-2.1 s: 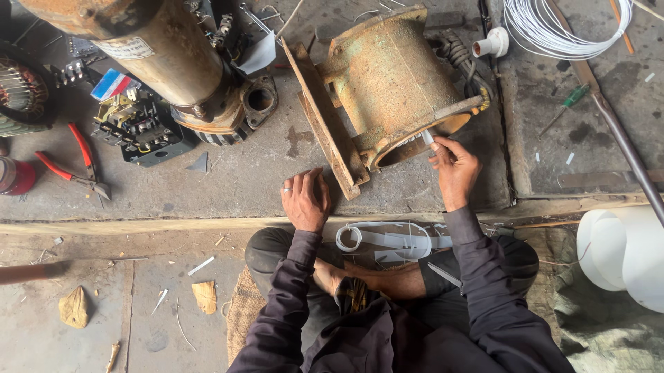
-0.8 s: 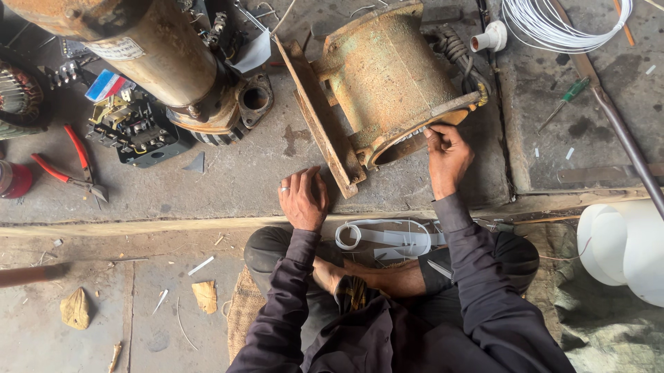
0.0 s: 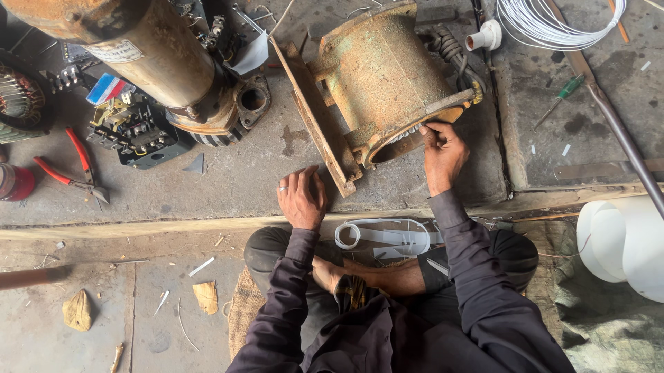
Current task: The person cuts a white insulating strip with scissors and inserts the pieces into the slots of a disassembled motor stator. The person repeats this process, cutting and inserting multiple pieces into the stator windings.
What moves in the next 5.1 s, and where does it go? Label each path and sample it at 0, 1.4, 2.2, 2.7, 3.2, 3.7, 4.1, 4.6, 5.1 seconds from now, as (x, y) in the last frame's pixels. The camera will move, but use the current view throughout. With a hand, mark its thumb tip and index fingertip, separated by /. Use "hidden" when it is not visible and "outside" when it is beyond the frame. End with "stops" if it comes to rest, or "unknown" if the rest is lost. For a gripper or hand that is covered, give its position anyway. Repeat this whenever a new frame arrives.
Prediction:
white insulating strip piece: hidden hidden hidden hidden (403, 250) (444, 261) (426, 247) (412, 275) (414, 255)
left hand: (315, 174)/(314, 165) (313, 219)/(302, 200) (318, 237)/(313, 222) (309, 239)/(308, 224) (310, 239)/(309, 224) (327, 240)/(327, 228) (385, 246)/(385, 234) (408, 247)/(407, 239) (399, 260)/(405, 232)
right hand: (420, 119)/(427, 116) (374, 242)/(379, 215) (437, 221)/(436, 210) (411, 236)/(399, 225) (410, 247)/(414, 239) (461, 252)/(456, 246) (432, 248)/(430, 246) (429, 247)/(425, 246) (404, 266)/(413, 257)

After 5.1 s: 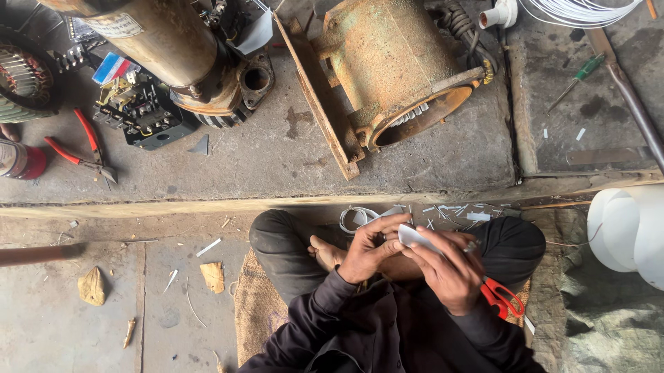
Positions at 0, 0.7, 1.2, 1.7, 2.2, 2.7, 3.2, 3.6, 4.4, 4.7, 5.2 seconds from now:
white insulating strip piece: (417, 239) (417, 240) (434, 241) (438, 119) (461, 131) (455, 133) (445, 117) (441, 113) (445, 131) (456, 133) (411, 177)
left hand: (402, 245)/(409, 216) (404, 245)/(410, 223) (408, 235)/(411, 227) (357, 178)/(357, 169) (340, 158)/(328, 138) (343, 158)/(327, 138) (345, 155)/(329, 136) (346, 155)/(330, 135) (348, 155)/(330, 135) (347, 155)/(329, 135) (379, 193)/(370, 174)
right hand: (407, 250)/(416, 241) (412, 252)/(422, 228) (421, 238)/(427, 225) (437, 121)/(443, 112) (435, 108)/(439, 100) (427, 110)/(435, 99) (429, 108)/(443, 88) (432, 112)/(443, 94) (440, 137)/(455, 126) (448, 139)/(461, 114) (412, 189)/(420, 168)

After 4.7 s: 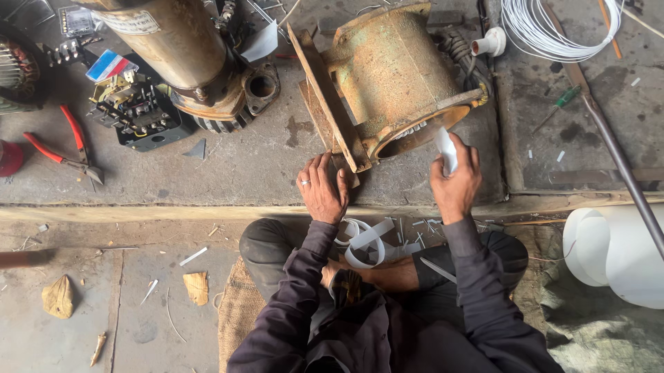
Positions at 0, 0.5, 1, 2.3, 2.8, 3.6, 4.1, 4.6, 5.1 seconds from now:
white insulating strip piece: (447, 150) (406, 190) (399, 211) (435, 125) (432, 126) (443, 128) (438, 123) (443, 130) (449, 138)
left hand: (343, 166)/(326, 146) (373, 205)/(366, 186) (388, 212)/(390, 202) (317, 160)/(314, 150) stops
right hand: (440, 156)/(452, 132) (406, 201)/(415, 181) (396, 218)/(402, 198) (432, 124)/(438, 118) (426, 127)/(435, 111) (443, 142)/(453, 125) (434, 131)/(443, 113) (454, 148)/(453, 135) (462, 157)/(466, 143)

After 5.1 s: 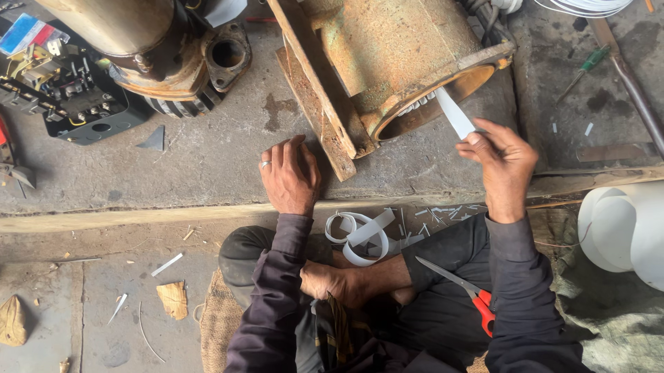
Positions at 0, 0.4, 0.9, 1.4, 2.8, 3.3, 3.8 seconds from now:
white insulating strip piece: (455, 114) (455, 113) (443, 101) (440, 95) (438, 90) stops
right hand: (472, 136)/(475, 120) (467, 134)/(466, 119) (446, 111)/(446, 96) (445, 106)/(475, 93) (435, 92)/(458, 86) (435, 90)/(458, 85) (438, 104)/(460, 87)

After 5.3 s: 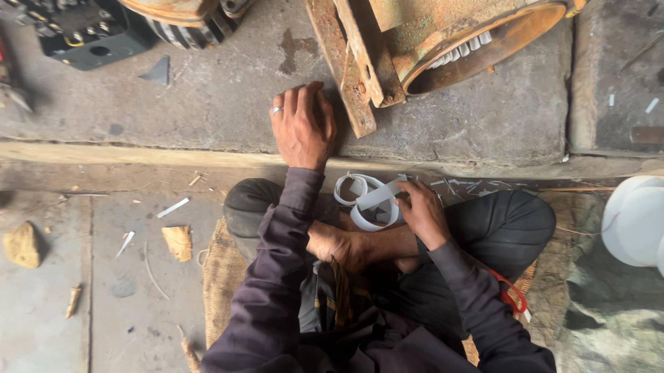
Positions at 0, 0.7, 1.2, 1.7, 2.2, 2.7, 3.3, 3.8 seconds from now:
white insulating strip piece: (382, 194) (404, 185) (495, 253) (496, 257) (486, 254) (466, 250) (429, 254) (433, 230)
coiled white insulating strip: (366, 200) (366, 200) (366, 200) (349, 190) (337, 195) (352, 192) stops
left hand: (320, 98)/(318, 85) (321, 96)/(317, 84) (339, 182)/(341, 170) (325, 214)/(334, 204) (302, 239)/(305, 233) (343, 240)/(343, 214) (407, 260)/(415, 236) (396, 237)/(398, 218)
right hand: (396, 200)/(395, 180) (410, 201)/(413, 183) (513, 247)/(512, 227) (503, 252)/(506, 233) (487, 258)/(492, 237) (483, 235)/(464, 215) (417, 267)/(422, 250) (427, 236)/(440, 221)

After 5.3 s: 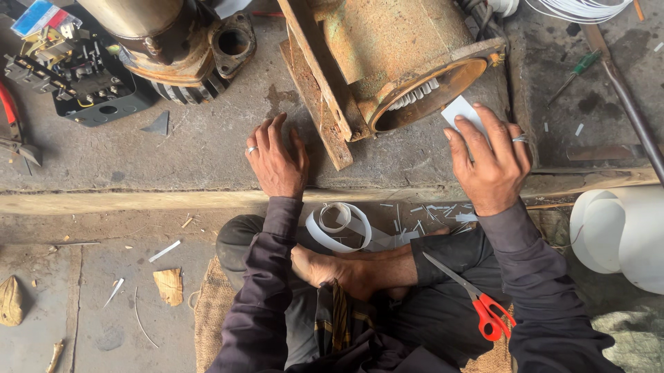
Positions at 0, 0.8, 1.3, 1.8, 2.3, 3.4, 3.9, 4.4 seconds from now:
white insulating strip piece: (464, 117) (437, 190) (448, 128) (420, 131) (334, 159) (343, 164) (478, 112) (482, 110)
left hand: (293, 133)/(281, 114) (294, 135)/(282, 116) (294, 135)/(282, 116) (302, 132)/(289, 120) (326, 178)/(322, 156) (324, 164)/(322, 151) (321, 163)/(318, 146) (320, 161)/(317, 146)
right hand: (450, 132)/(460, 121) (432, 202)/(438, 197) (440, 142)/(459, 117) (424, 141)/(428, 121) (338, 165)/(335, 146) (336, 168)/(340, 154) (450, 96)/(455, 90) (451, 91)/(455, 83)

